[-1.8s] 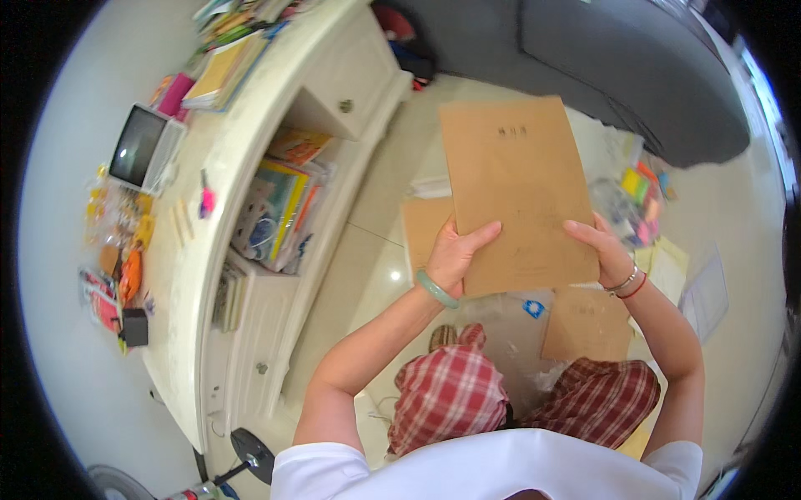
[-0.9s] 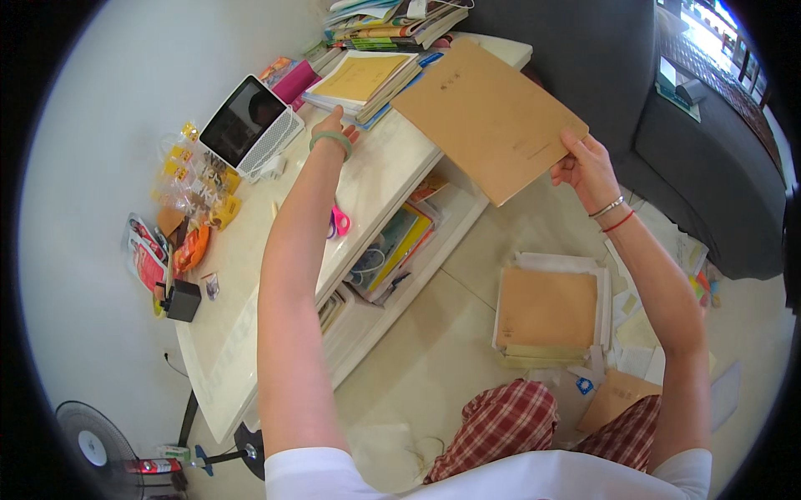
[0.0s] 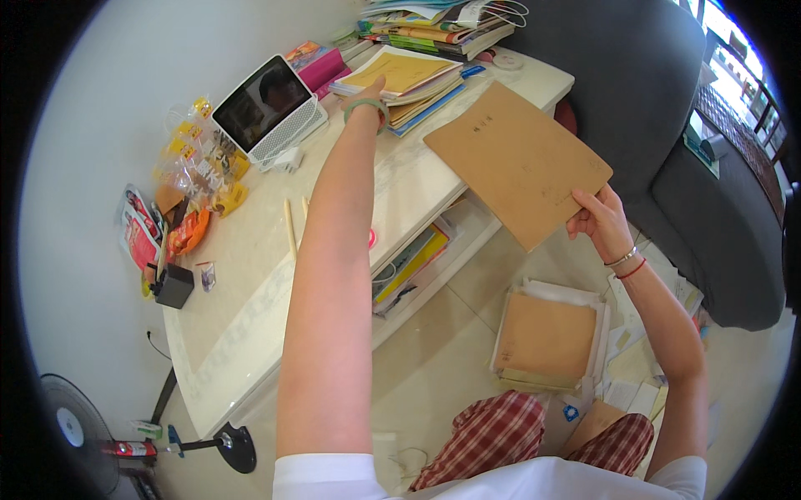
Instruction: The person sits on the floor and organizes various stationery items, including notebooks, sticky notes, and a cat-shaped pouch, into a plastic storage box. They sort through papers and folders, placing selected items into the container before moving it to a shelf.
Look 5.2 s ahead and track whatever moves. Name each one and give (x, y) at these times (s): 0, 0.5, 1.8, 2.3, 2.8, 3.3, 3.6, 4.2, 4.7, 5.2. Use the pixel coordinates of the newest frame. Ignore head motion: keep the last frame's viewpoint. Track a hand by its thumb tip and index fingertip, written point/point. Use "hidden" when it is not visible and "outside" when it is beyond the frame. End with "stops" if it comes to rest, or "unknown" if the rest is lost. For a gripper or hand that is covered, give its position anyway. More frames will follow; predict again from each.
brown kraft notebook: (518, 162) (494, 149) hidden hidden hidden hidden hidden hidden hidden hidden
stack of booklets with yellow cover: (396, 74) (392, 64) (387, 79) (384, 96) stops
pink and purple scissors: (372, 235) (372, 235) (372, 235) (372, 235) (368, 206) (362, 132) (459, 314) (349, 335) (318, 328) (310, 308)
left hand: (374, 80)/(364, 96) (374, 60)/(379, 67) (375, 89)/(366, 115) (375, 186)/(340, 195) (369, 171)/(367, 180) (346, 108)/(344, 109) (453, 295)/(461, 293) (340, 329)/(342, 319) (312, 325)/(308, 314) (306, 315)/(298, 311)
right hand: (579, 188)/(572, 183) (571, 164)/(563, 164) (460, 102)/(452, 103) (575, 271)/(569, 271) (577, 316)/(570, 315) (598, 329)/(592, 328) (581, 339)/(575, 339) (573, 347)/(568, 346) (580, 356)/(575, 356) (578, 361)/(573, 361)

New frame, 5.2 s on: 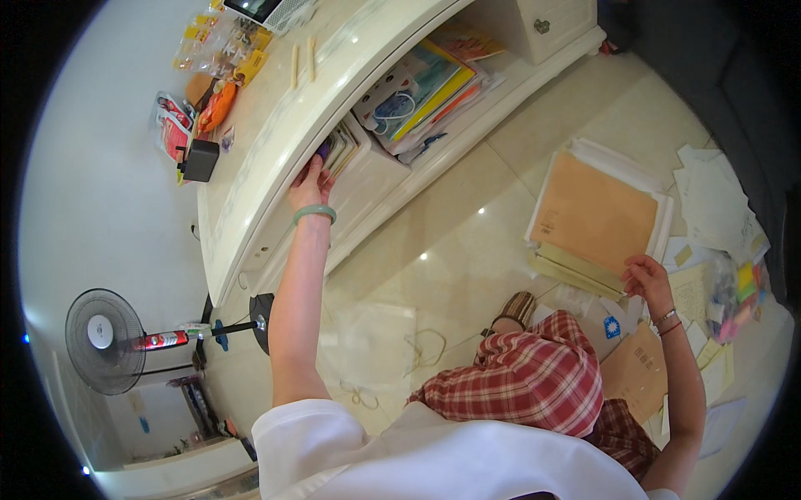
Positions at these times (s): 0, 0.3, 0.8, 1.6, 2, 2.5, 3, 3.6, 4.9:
pair of pale wooden sticks: (303, 62) (303, 62) (303, 62) (303, 56) (306, 53) (283, 76) hidden hidden hidden
stack of tan notebooks and folders: (595, 216) (595, 216) (595, 216) (595, 216) (595, 216) (595, 216) (595, 216) (596, 217) (621, 224)
plastic bag of colorful clay: (735, 295) (735, 295) (735, 295) (735, 295) (735, 295) (735, 295) (735, 295) (735, 295) (722, 325)
left hand: (317, 157)/(312, 156) (325, 160)/(317, 159) (298, 78)/(285, 74) (295, 77)/(290, 83) (298, 73)/(285, 72) (285, 81)/(279, 98) (265, 74)/(250, 71) (548, 217)/(534, 189) (716, 259)/(711, 239)
right hand: (634, 264)/(629, 263) (638, 267)/(633, 266) (630, 266)/(624, 266) (637, 268)/(631, 268) (639, 266)/(634, 266) (643, 266)/(637, 267) (645, 272)/(640, 274) (621, 283)/(621, 282) (684, 354)/(689, 348)

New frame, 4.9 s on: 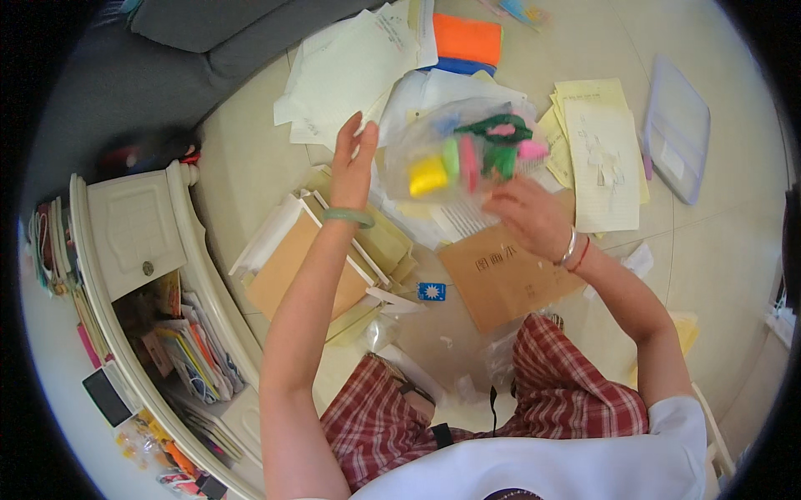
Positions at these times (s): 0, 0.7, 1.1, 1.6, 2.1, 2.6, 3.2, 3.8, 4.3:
plastic bag of colorful clay: (468, 150) (482, 205) (510, 233) (524, 235) (553, 251) (559, 278) (535, 253) (521, 240) (567, 301)
clear crinkled plastic wrapper: hidden hidden hidden hidden hidden hidden hidden (401, 116) (411, 163)
left hand: (377, 128)/(363, 116) (426, 192)/(410, 173) (494, 195)/(493, 160) (484, 190)/(470, 157) (497, 161)/(500, 154) (524, 323)/(537, 272) (485, 217)/(472, 209) (357, 126)/(364, 127) (359, 152)/(356, 151)
right hand: (503, 215)/(495, 207) (545, 168)/(542, 159) (532, 206)/(541, 158) (577, 191)/(566, 166) (617, 181)/(613, 167) (661, 180)/(634, 169) (626, 187)/(613, 163) (635, 193)/(623, 176) (677, 211)/(669, 185)

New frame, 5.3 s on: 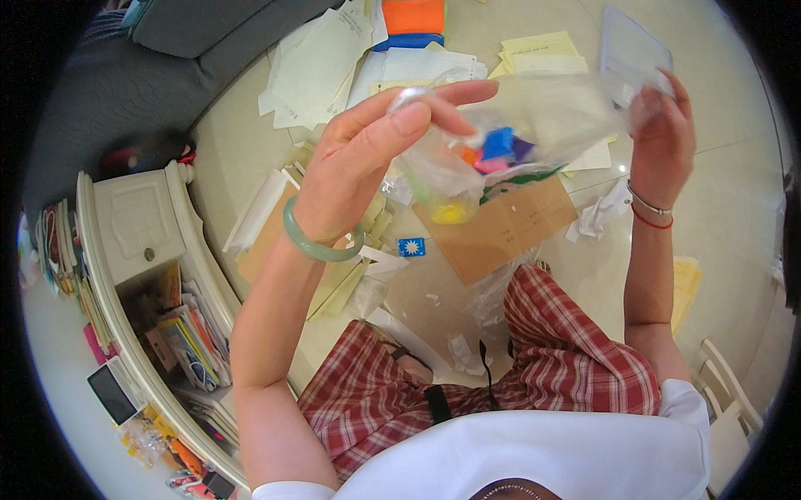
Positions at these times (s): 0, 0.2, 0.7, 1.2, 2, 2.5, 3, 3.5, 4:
plastic bag of colorful clay: (494, 152) (453, 154) (443, 150) (453, 223) (482, 229) (469, 209) (501, 201) (459, 190) (489, 228)
left hand: (433, 124)/(463, 121) (413, 115)/(413, 76) (409, 110)/(412, 76) (467, 140)/(474, 112) (498, 193)/(504, 165) (461, 167)/(454, 150) (504, 207)/(511, 179) (477, 182)/(488, 171) (524, 249)/(515, 225)
right hand: (666, 104)/(655, 68) (553, 135)/(578, 81) (477, 158)/(473, 139) (470, 206)/(454, 184) (482, 177)/(476, 170) (497, 209)/(483, 197) (526, 173)/(523, 164) (493, 210)/(501, 203) (490, 213)/(479, 191)

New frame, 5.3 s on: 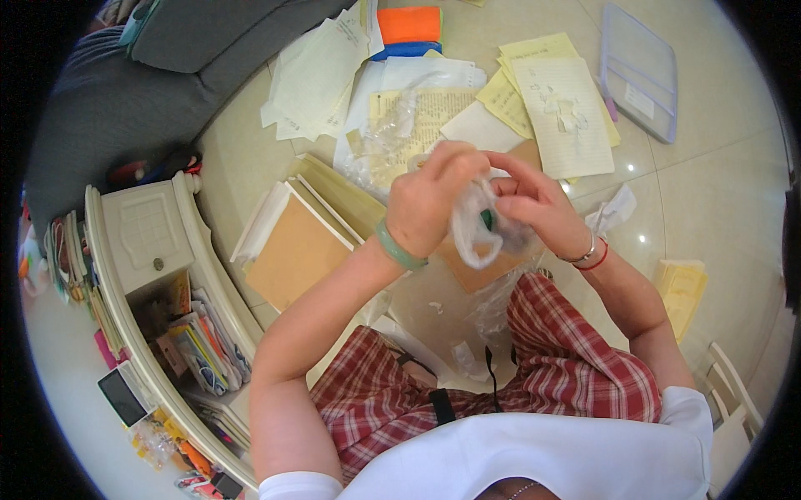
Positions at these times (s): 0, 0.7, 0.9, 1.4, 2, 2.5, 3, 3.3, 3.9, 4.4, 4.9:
plastic bag of colorful clay: (482, 219) (487, 226) (489, 235) (502, 189) (481, 171) (496, 161) (469, 167) (473, 149) (457, 186) (458, 198) (431, 249)
brown drawing book: (498, 244) (498, 244) (498, 244) (498, 244) (498, 244) (498, 244) (498, 244) (498, 244) (498, 244) (498, 244) (467, 210)
left hand: (473, 190)/(481, 167) (485, 216)/(522, 188) (492, 227)/(524, 200) (491, 227)/(498, 218) (419, 169)/(426, 170) (499, 180)/(500, 173) (461, 153)/(467, 162) (468, 188)/(467, 179) (462, 181)/(481, 172) (448, 210)/(447, 201) (440, 323)/(438, 306)
right hand: (500, 200)/(477, 170) (521, 187)/(521, 173) (522, 203)/(519, 185) (548, 147)/(548, 149) (550, 137)/(539, 137) (499, 144)/(482, 128) (522, 175)/(516, 178) (506, 158)/(499, 147) (476, 169)/(466, 168) (483, 200)/(484, 195) (515, 191)/(517, 180)

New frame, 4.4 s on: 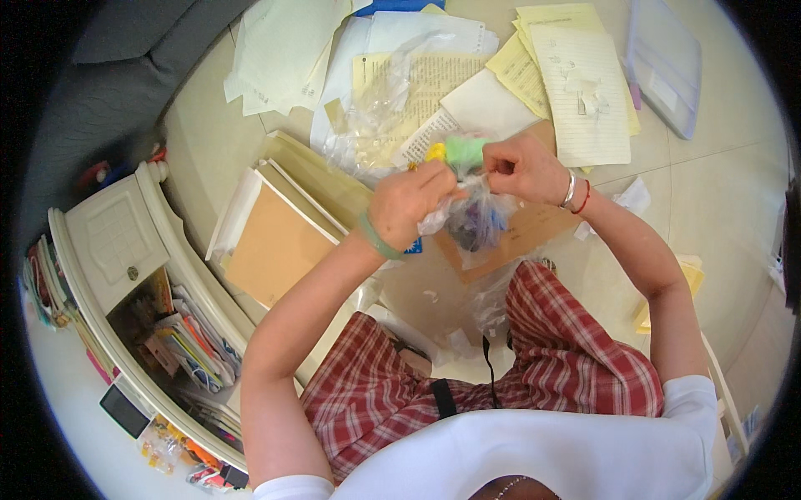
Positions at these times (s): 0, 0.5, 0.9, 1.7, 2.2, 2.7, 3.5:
plastic bag of colorful clay: (468, 197) (429, 242) (437, 215) (422, 261) stops
brown drawing book: (519, 222) (498, 216) (535, 201) (443, 183) (408, 148) (435, 175) (440, 162)
left hand: (450, 200)/(449, 191) (440, 321)/(437, 301) (441, 317)/(433, 299) (368, 172)/(324, 113) (441, 171)/(427, 149) (378, 166)/(386, 160) (351, 173)/(368, 165)
right hand: (489, 187)/(490, 180) (521, 172)/(524, 160) (571, 147)/(572, 142) (615, 84)/(556, 63) (445, 197)/(461, 128) (534, 116)/(483, 112) (582, 92)/(514, 90)

